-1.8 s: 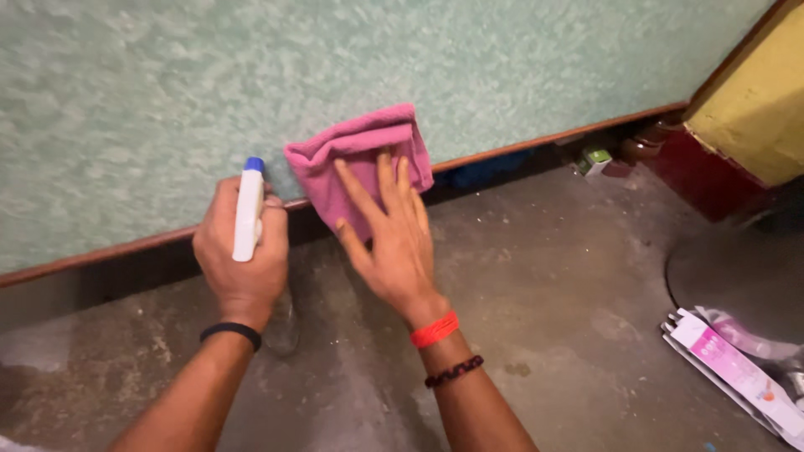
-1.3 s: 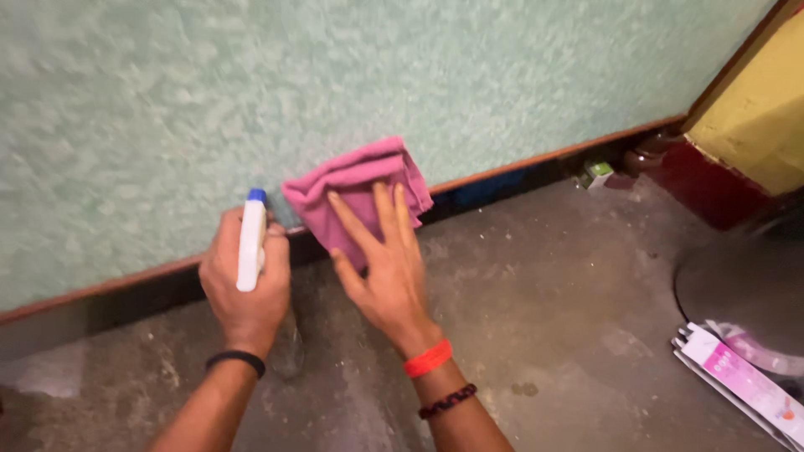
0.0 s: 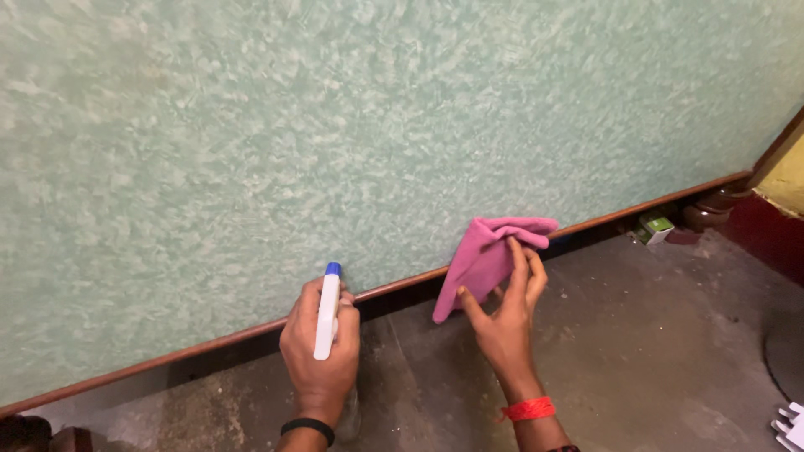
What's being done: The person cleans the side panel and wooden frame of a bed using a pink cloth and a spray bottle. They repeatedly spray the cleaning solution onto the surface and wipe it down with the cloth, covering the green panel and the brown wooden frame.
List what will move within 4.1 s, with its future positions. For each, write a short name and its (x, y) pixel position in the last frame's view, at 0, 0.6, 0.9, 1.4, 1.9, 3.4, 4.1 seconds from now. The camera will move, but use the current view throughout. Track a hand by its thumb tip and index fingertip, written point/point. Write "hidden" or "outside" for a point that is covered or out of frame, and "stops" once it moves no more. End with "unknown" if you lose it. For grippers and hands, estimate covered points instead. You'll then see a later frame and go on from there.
pink cloth: (490, 257) (445, 285) (456, 287) (472, 303) (508, 325) (511, 328) (520, 311)
clear spray bottle with white and blue trigger: (330, 345) (328, 347) (327, 348) (329, 348) (409, 380) (430, 423) (385, 360)
left hand: (342, 302)/(336, 287) (340, 303)/(334, 288) (340, 303)/(334, 288) (342, 302)/(333, 288) (460, 366)/(464, 335) (462, 414)/(454, 378) (415, 337)/(418, 321)
right hand: (461, 287)/(513, 237) (462, 283)/(451, 276) (464, 286)/(460, 280) (496, 300)/(485, 285) (552, 313)/(522, 297) (560, 313)/(526, 295) (568, 299)/(532, 282)

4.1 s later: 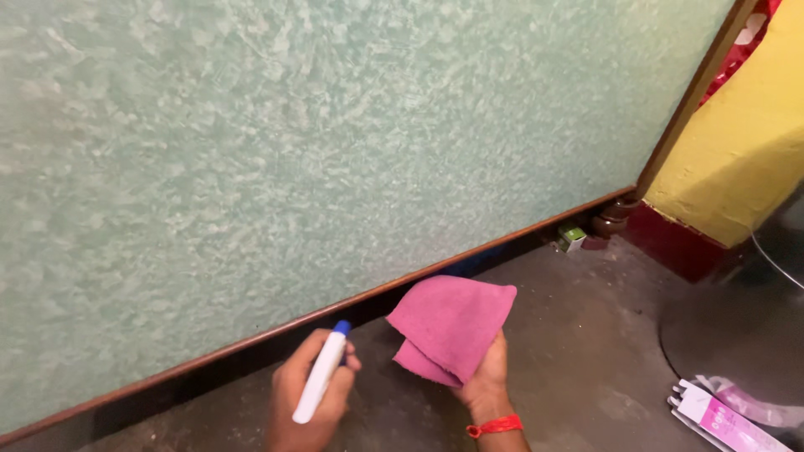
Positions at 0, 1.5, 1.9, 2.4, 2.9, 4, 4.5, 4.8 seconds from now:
pink cloth: (452, 326) (461, 259) (460, 294) (459, 304) (456, 302) (385, 271) (420, 184) outside
clear spray bottle with white and blue trigger: (314, 395) (311, 376) (334, 372) (373, 398) (344, 387) (106, 379) outside outside
left hand: (344, 368)/(347, 351) (333, 355)/(340, 333) (363, 360)/(331, 326) (409, 398)/(393, 349) (337, 339)/(361, 334) (47, 265)/(92, 212) outside outside
right hand: (494, 310)/(462, 297) (490, 241)/(479, 232) (489, 267)/(479, 256) (493, 275)/(480, 265) (491, 272)/(479, 264) (403, 232)/(419, 198) (463, 128)/(460, 132) outside

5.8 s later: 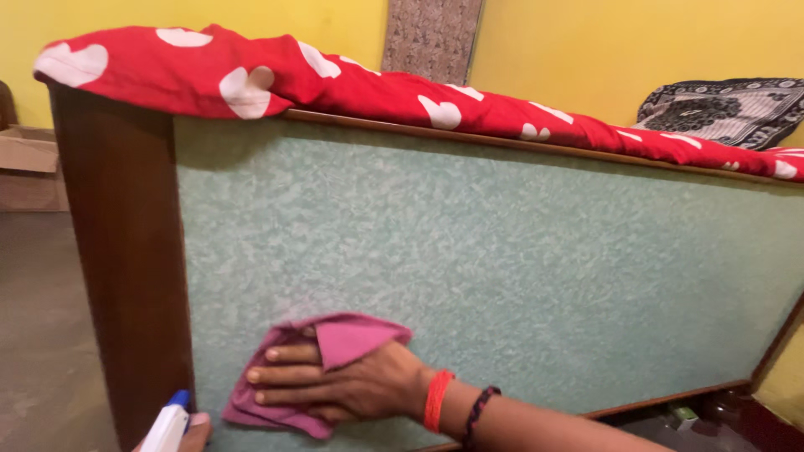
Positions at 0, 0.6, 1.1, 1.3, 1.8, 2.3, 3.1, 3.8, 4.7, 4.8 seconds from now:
pink cloth: (314, 370) (252, 271) (160, 179) (168, 246) (193, 423) (178, 171) (182, 307) outside outside outside
clear spray bottle with white and blue trigger: (168, 427) (162, 430) (124, 445) outside outside outside outside outside outside outside
left hand: (212, 400)/(189, 406) (197, 409)/(169, 411) (167, 418)/(133, 427) (139, 429)/(98, 445) outside outside/(72, 444) outside/(117, 451) outside outside outside
right hand: (303, 410)/(255, 385) (221, 340)/(179, 284) (76, 224)/(33, 154) (94, 312)/(81, 258) outside (102, 239)/(57, 175) (128, 374)/(71, 324) outside outside outside

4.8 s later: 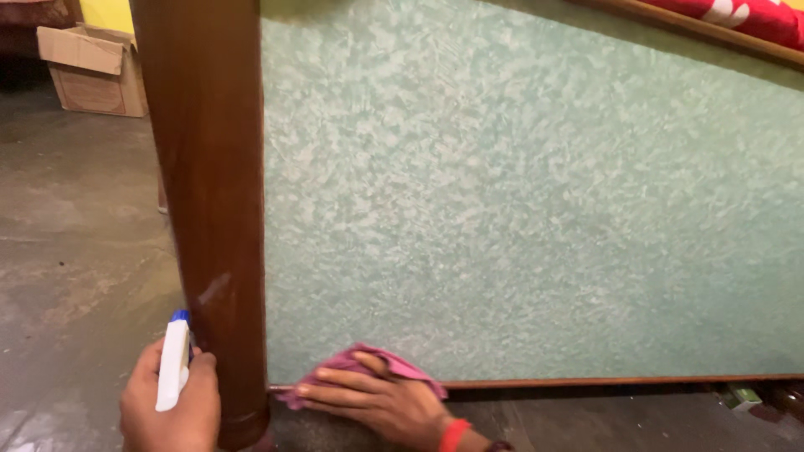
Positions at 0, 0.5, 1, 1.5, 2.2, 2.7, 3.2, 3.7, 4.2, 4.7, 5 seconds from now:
pink cloth: (361, 377) (445, 378) (542, 190) (424, 103) (412, 195) (413, 249) (394, 221) (368, 56) (346, 161) (327, 254) (326, 292)
clear spray bottle with white and blue trigger: (175, 367) (190, 365) (269, 351) (287, 336) (314, 333) (347, 344) (308, 313) (266, 324) (259, 341) (253, 353) (244, 356)
left hand: (205, 356)/(185, 342) (228, 346)/(216, 322) (304, 335)/(300, 312) (304, 334)/(298, 316) (337, 324)/(297, 288) (371, 334)/(313, 288) (334, 315)/(256, 273) (281, 328)/(256, 304) (290, 339)/(217, 286) (285, 350)/(213, 297) (279, 354)/(212, 299)
right hand: (363, 409)/(309, 394) (456, 403)/(405, 397) (519, 213)/(532, 156) (383, 138)/(369, 54) (381, 229)/(356, 176) (386, 282)/(364, 238) (366, 238)/(345, 186) (314, 76)/outside (283, 173)/(274, 101) (281, 270)/(264, 218) (284, 310)/(266, 259)

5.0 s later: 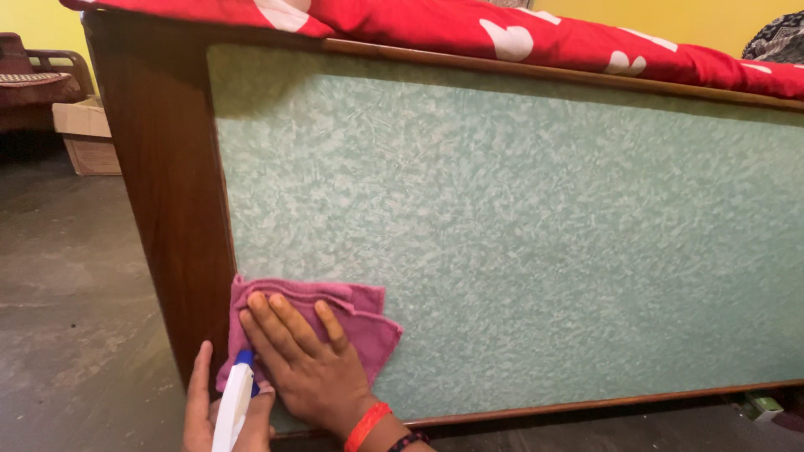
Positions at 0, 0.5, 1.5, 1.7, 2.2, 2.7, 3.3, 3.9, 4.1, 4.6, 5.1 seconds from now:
pink cloth: (308, 336) (315, 356) (322, 397) (324, 397) (332, 337) (368, 187) (474, 108) (452, 76) (397, 67) (398, 63) (481, 94)
clear spray bottle with white and blue trigger: (235, 404) (240, 408) (258, 426) (255, 427) (258, 398) (250, 368) (270, 358) (307, 363) (310, 361) (305, 362) (309, 368)
left hand: (270, 400)/(203, 349) (271, 403)/(198, 356) (280, 414)/(259, 408) (280, 414)/(259, 405) (294, 376)/(269, 356) (306, 342)/(290, 302) (302, 353)/(295, 332) (334, 361)/(325, 337) (334, 362)/(326, 341) (308, 365)/(312, 349) (325, 374)/(318, 354)
right hand: (268, 357)/(248, 309) (280, 380)/(256, 339) (287, 424)/(282, 382) (287, 425)/(281, 383) (303, 383)/(276, 331) (332, 240)/(308, 165) (440, 147)/(448, 64) (394, 88)/outside (344, 96)/outside (350, 109)/(370, 7) (426, 132)/(455, 40)

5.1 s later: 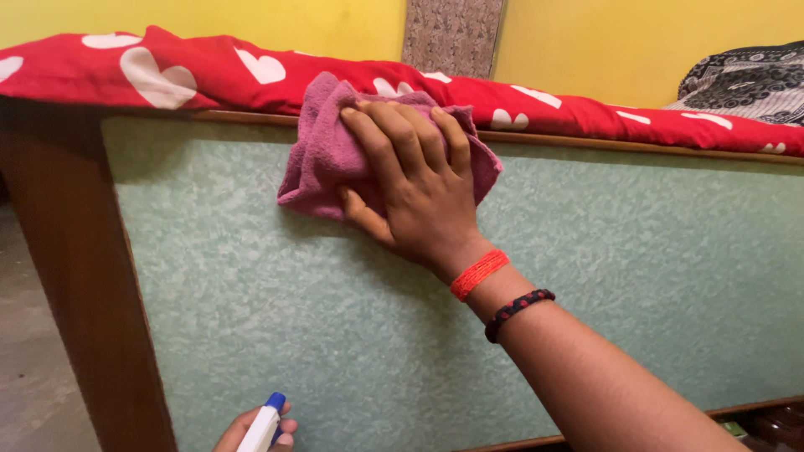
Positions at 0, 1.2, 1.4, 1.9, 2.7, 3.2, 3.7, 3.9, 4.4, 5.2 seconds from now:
pink cloth: (383, 153) (675, 174) (613, 190) (631, 191) (633, 222) (669, 236) (646, 259) (669, 273) (638, 278) (645, 290)
clear spray bottle with white and blue trigger: (264, 427) (517, 265) (551, 277) (555, 286) (546, 297) (552, 306) (552, 307) stops
left hand: (281, 431)/(274, 410) (586, 151)/(571, 159) (612, 172)/(598, 175) (607, 194)/(604, 195) (619, 204)/(598, 199) (622, 208)/(605, 193) (621, 212)/(604, 199) (620, 211)/(604, 197) (621, 214)/(607, 203) (619, 215)/(606, 204)
right hand: (340, 188)/(352, 111) (671, 158)/(693, 136) (615, 175)/(636, 140) (602, 205)/(650, 164) (596, 230)/(648, 196) (652, 228)/(701, 206) (632, 267)/(674, 228) (668, 254)/(710, 246) (618, 300)/(652, 256) (622, 298)/(665, 264)

